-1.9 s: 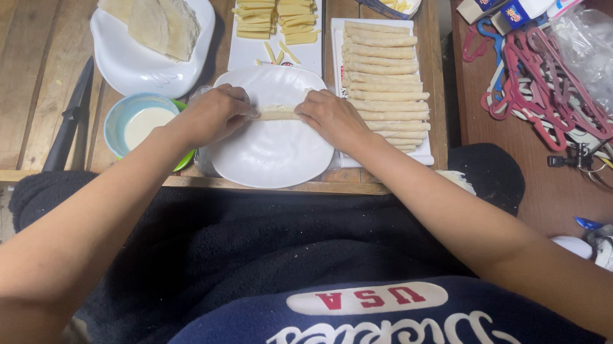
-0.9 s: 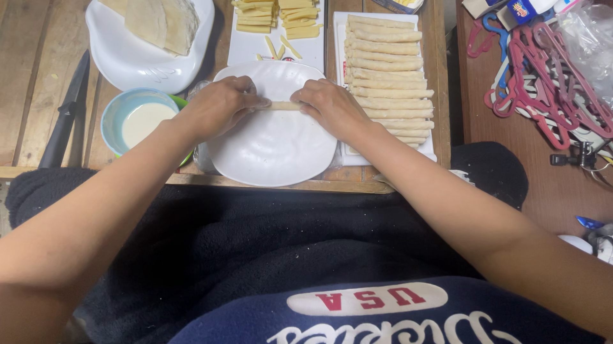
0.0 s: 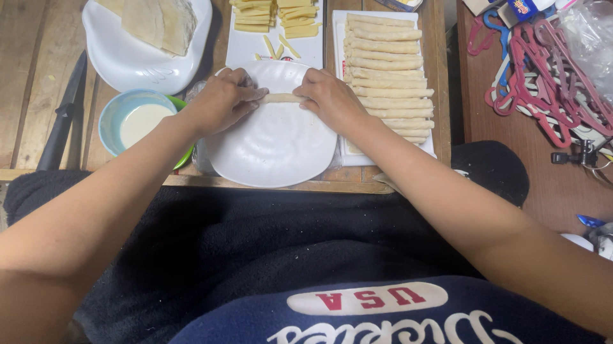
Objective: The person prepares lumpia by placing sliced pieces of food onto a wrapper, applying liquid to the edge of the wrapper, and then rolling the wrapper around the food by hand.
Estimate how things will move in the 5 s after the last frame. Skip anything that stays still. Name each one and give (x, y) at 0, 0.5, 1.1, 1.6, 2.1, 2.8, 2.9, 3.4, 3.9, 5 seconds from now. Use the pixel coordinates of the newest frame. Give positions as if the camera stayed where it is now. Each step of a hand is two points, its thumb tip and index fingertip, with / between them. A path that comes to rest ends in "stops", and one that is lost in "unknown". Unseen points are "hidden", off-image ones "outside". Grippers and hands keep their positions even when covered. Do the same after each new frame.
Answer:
rolled lumpia: (280, 97) (275, 99) (277, 124) (276, 121) (351, 70) (385, 47) (382, 30) stops
thin lumpia wrapper: (461, 188) (461, 188) (461, 188) (461, 188) (461, 188) (461, 188) (461, 188) (461, 188) (487, 180) (484, 181)
left hand: (254, 107)/(265, 94) (243, 103)/(244, 67) (254, 132)/(263, 119) (248, 127)/(259, 102) (317, 69)/(312, 49) (346, 48)/(346, 35) (340, 50)/(341, 36) (432, 168)/(456, 137) (480, 210)/(512, 164) (451, 177)/(442, 142)
right hand: (302, 105)/(297, 96) (302, 98)/(298, 77) (296, 130)/(294, 115) (299, 131)/(292, 113) (381, 77)/(382, 60) (420, 50)/(424, 47) (429, 54)/(434, 48) (539, 157)/(541, 143) (517, 197)/(518, 179) (487, 189)/(485, 179)

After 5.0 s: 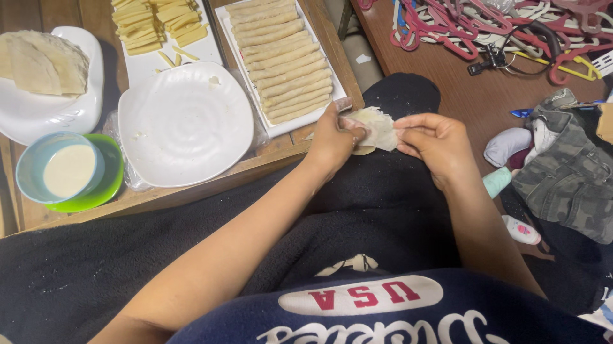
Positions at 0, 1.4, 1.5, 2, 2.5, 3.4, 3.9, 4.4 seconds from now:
thin lumpia wrapper: (372, 129) (220, 110) (213, 104) (179, 96) (154, 94) (137, 97) (155, 108) (153, 104)
left hand: (366, 131)/(351, 100) (193, 86)/(189, 58) (196, 81)/(184, 48) (146, 54)/(131, 36) (141, 115)/(141, 98) (116, 120)/(115, 108) (137, 134)/(135, 121) (136, 135)/(141, 130)
right hand: (402, 132)/(399, 123) (364, 114)/(369, 94) (306, 116)/(312, 72) (213, 57)/(199, 56) (200, 45)/(177, 49) (203, 90)/(195, 79) (222, 99)/(215, 87) (226, 97)/(220, 93)

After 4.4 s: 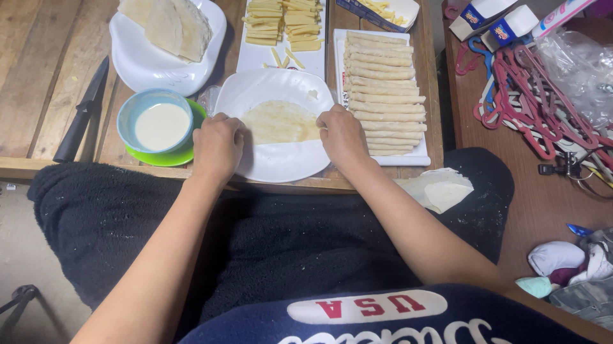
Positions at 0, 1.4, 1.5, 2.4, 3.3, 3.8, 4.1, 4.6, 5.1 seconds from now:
yellow cheese strip: hidden hidden hidden (280, 52) (273, 58) (259, 112) (266, 135) stops
yellow cheese strip: hidden hidden hidden (292, 50) (287, 54) (291, 109) (300, 132) (289, 132) (285, 134)
left hand: (237, 136)/(242, 133) (257, 50)/(241, 24) (256, 51)/(239, 27) (265, 49)/(246, 38) (271, 54)/(258, 30) (242, 117)/(238, 95) (252, 137)/(255, 110) (256, 136)/(266, 108) (257, 138)/(269, 107)
right hand: (324, 131)/(320, 126) (285, 60)/(297, 30) (285, 61)/(296, 32) (297, 61)/(301, 40) (298, 53)/(301, 35) (308, 105)/(306, 89) (317, 125)/(310, 115) (304, 132)/(301, 127) (290, 135)/(288, 131)

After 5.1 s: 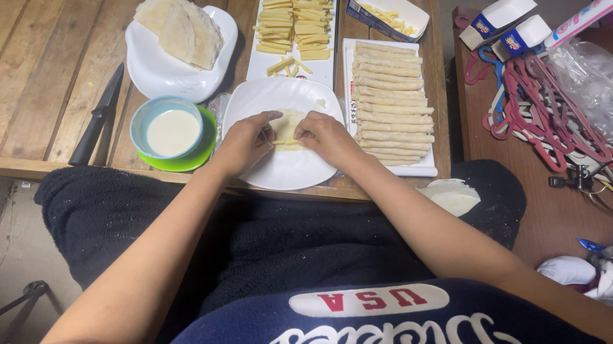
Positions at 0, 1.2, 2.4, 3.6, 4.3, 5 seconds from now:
left hand: (267, 145)/(280, 114) (266, 143)/(284, 115) (274, 143)/(281, 107) (270, 136)/(272, 98) (254, 132)/(248, 102) (249, 129)/(230, 97)
right hand: (300, 142)/(299, 138) (302, 144)/(298, 138) (299, 142)/(291, 120) (325, 118)/(316, 102) (338, 133)/(341, 132) (311, 147)/(307, 123)

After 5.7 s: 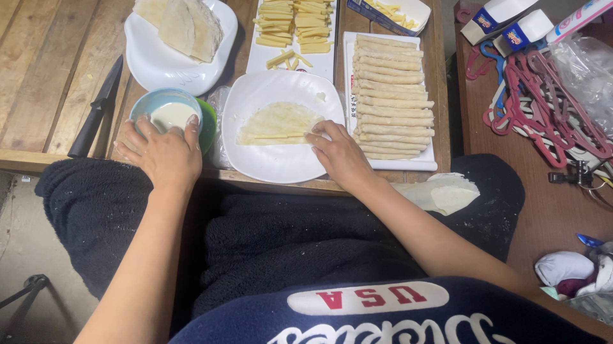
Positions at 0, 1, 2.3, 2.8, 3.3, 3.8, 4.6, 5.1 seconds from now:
left hand: (194, 123)/(176, 135) (330, 141)/(327, 132) (270, 129)/(272, 107) (297, 134)/(297, 89) (296, 136)/(298, 92) (299, 134)/(301, 90) (202, 118)/(190, 87) (191, 123)/(171, 116)
right hand: (315, 151)/(306, 138) (337, 134)/(345, 109) (314, 137)/(315, 113) (313, 138)/(314, 115) (327, 153)/(315, 138) (318, 153)/(315, 138) (317, 149)/(315, 133) (286, 162)/(282, 153)

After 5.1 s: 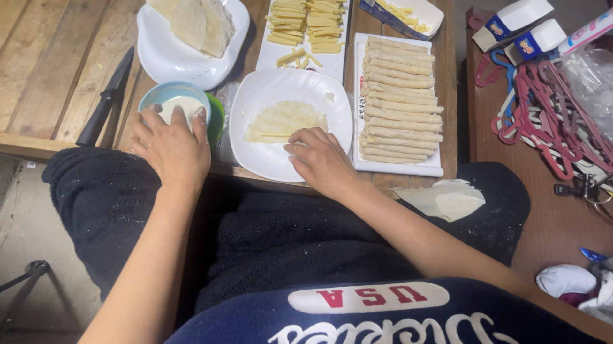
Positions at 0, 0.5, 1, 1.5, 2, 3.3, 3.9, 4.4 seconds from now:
left hand: (200, 118)/(180, 110) (253, 128)/(252, 117) (240, 145)/(235, 136) (249, 137)/(242, 131) (265, 142)/(260, 107) (252, 144)/(257, 102) (203, 121)/(188, 127) (257, 126)/(264, 108)
right hand: (294, 162)/(290, 152) (285, 164)/(283, 147) (288, 158)/(287, 142) (285, 160)/(284, 146) (284, 163)/(281, 145) (278, 165)/(271, 140) stops

